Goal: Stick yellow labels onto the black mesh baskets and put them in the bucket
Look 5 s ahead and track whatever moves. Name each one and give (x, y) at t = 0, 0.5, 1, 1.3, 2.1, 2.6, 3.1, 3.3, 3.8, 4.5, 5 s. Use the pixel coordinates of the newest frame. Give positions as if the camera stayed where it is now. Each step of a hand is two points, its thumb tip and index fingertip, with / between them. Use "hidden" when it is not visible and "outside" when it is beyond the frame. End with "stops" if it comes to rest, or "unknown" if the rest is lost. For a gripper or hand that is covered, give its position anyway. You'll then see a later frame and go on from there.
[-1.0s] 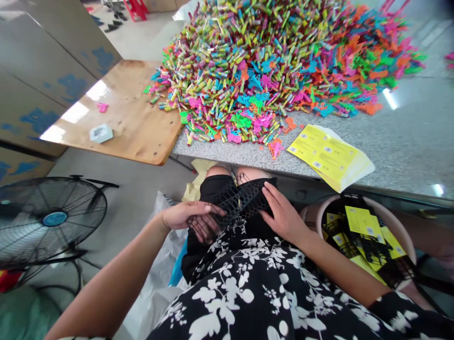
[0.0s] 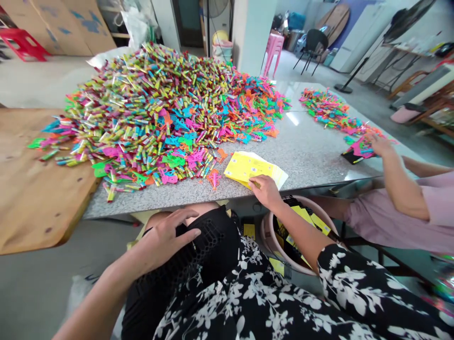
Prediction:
black mesh basket panel: (196, 246) (196, 245) (183, 260) stops
yellow label sheet: (250, 171) (250, 175) (227, 170) (196, 234) (183, 246) (184, 234) (187, 231) (177, 222) (189, 260) (182, 262) (188, 269)
yellow barcode label: hidden hidden hidden hidden hidden hidden hidden hidden hidden (178, 232) (183, 243)
left hand: (197, 230)/(198, 216) (200, 230)/(201, 216) (166, 204)/(187, 198) (179, 222)/(186, 201) (159, 219)/(160, 216) (169, 233)/(169, 226) (171, 236)/(175, 236) (150, 234)/(153, 231) (144, 237)/(152, 218) (168, 245)/(167, 250) (177, 255)/(182, 251)
right hand: (250, 183)/(249, 181) (252, 179)/(251, 180) (252, 182)/(245, 182) (229, 211)/(221, 214) (217, 216)/(205, 213) (220, 232)/(202, 227) (209, 221)/(205, 224) (229, 200)/(226, 200) (210, 247)/(202, 243) (184, 228)/(185, 216) (179, 241)/(181, 239)

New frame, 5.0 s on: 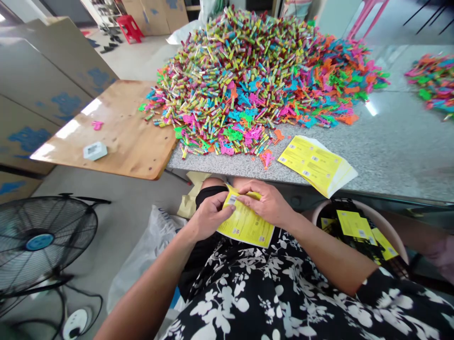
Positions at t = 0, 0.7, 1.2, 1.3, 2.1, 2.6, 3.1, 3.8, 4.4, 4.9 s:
black mesh basket panel: (241, 212) (241, 212) (241, 212) (241, 212) (241, 212) (241, 212) (241, 212) (241, 212) (241, 212) (224, 227)
yellow label sheet: (246, 220) (246, 220) (222, 211) (197, 198) (179, 298) (195, 284) (199, 283) (200, 279) (203, 277) (198, 299)
yellow barcode label: (241, 200) (242, 204) (254, 173) (268, 154) (218, 223) (220, 219) (222, 218) stops
left hand: (238, 207)/(238, 206) (238, 213)/(239, 213) (196, 206)/(196, 205) (174, 203)/(172, 197) (209, 228)/(209, 238) (214, 223)/(209, 233) (215, 223)/(209, 233) (215, 222)/(209, 231) (215, 223)/(207, 232) (217, 232)/(215, 213)
right hand: (239, 197)/(239, 196) (240, 196)/(236, 201) (270, 163)/(272, 170) (277, 162)/(278, 168) (235, 218)/(231, 218) (234, 217)/(230, 218) (237, 216)/(233, 216) (235, 214)/(232, 216) (240, 215)/(236, 216) (235, 218)/(234, 208)

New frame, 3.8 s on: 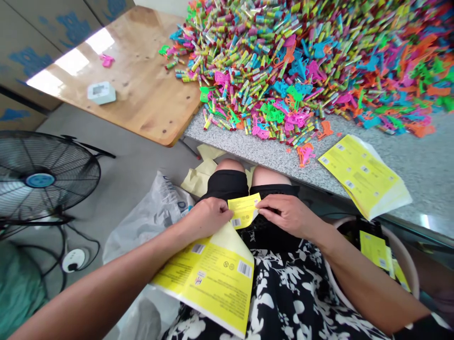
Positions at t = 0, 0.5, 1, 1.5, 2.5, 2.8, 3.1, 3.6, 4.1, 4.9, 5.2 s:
black mesh basket panel: (248, 228) (248, 228) (247, 222) (245, 219) (350, 250) (400, 265) stops
yellow label sheet: (207, 274) (209, 272) (201, 295) (195, 287) (212, 240) (218, 225) (267, 185) (269, 225) (266, 180) (249, 188) (245, 188)
yellow barcode label: (244, 211) (245, 210) (245, 210) (243, 210) (347, 243) (393, 257) stops
yellow barcode label: hidden hidden hidden hidden hidden hidden hidden hidden (276, 211) (269, 207) (267, 206)
left hand: (230, 212)/(223, 221) (230, 213)/(220, 221) (232, 224)/(231, 200) (229, 227)/(223, 200) unknown
right hand: (260, 211)/(254, 211) (266, 214)/(260, 213) (257, 215)/(256, 202) (251, 213)/(254, 192) unknown

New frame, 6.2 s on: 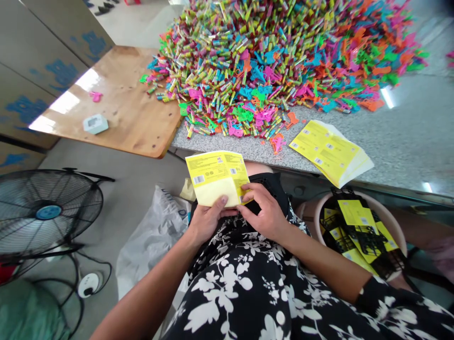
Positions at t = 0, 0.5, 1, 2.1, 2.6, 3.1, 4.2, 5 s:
yellow label sheet: (218, 178) (220, 179) (218, 176) (216, 179) (170, 169) hidden (222, 255) (195, 259)
yellow barcode label: (242, 188) (244, 190) (245, 186) (244, 187) (265, 175) (268, 171) (250, 198) (246, 207)
left hand: (227, 196)/(228, 184) (229, 199)/(229, 186) (229, 195)/(231, 191) (230, 200)/(227, 186) (170, 190)/(158, 169) unknown
right hand: (240, 207)/(244, 204) (239, 209)/(243, 203) (240, 210)/(238, 205) (249, 196)/(249, 200) (279, 171)/(281, 177) (275, 180)/(271, 180) (257, 193)/(253, 194) (255, 200)/(253, 200)

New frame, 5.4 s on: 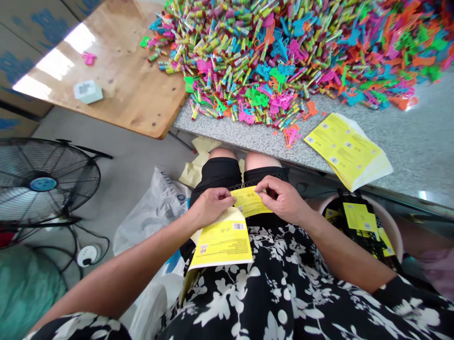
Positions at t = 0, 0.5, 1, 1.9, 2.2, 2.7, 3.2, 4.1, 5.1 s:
yellow label sheet: (221, 242) (224, 235) (222, 236) (214, 247) (214, 247) (214, 248) (218, 246) (217, 236) (215, 236)
yellow barcode label: (250, 201) (249, 196) (248, 195) (247, 197) (248, 198) (248, 198) (248, 197) (247, 193) (247, 193)
left hand: (237, 199)/(229, 207) (235, 196)/(229, 203) (236, 193)/(227, 202) (234, 196)/(231, 203) (233, 196)/(233, 202) (231, 197)/(231, 203) (234, 195)/(228, 204) (233, 190)/(228, 200) (233, 191)/(227, 201)
right hand: (260, 194)/(257, 193) (260, 183)/(260, 174) (260, 184)/(261, 182) (263, 189)/(264, 190) (264, 191)/(266, 191) (261, 196)/(269, 199) (260, 187)/(264, 195) (256, 183)/(267, 195) (257, 182)/(262, 189)

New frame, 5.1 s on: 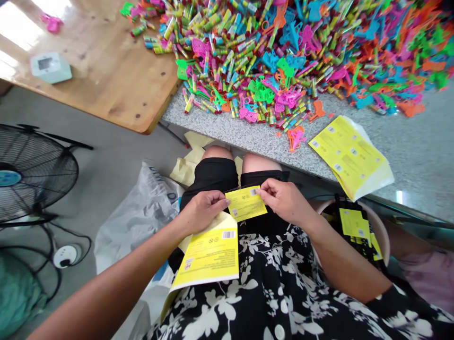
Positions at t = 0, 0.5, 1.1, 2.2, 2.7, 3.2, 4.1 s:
black mesh basket panel: (247, 204) (247, 204) (247, 204) (248, 205) (280, 205) hidden hidden
yellow label sheet: (209, 253) (215, 253) (219, 256) (193, 266) (186, 245) (242, 189) (167, 234)
yellow barcode label: (246, 203) (246, 202) (245, 201) (248, 203) (281, 205) hidden hidden
left hand: (231, 201)/(223, 211) (231, 199)/(225, 210) (229, 197)/(222, 211) (231, 223)/(218, 207) (203, 174)/(206, 176) (230, 172)/(227, 154) (134, 257)/(136, 239)
right hand: (257, 191)/(263, 198) (257, 189)/(262, 196) (256, 189)/(262, 195) (264, 194)/(262, 176) (287, 227)/(288, 198) unknown

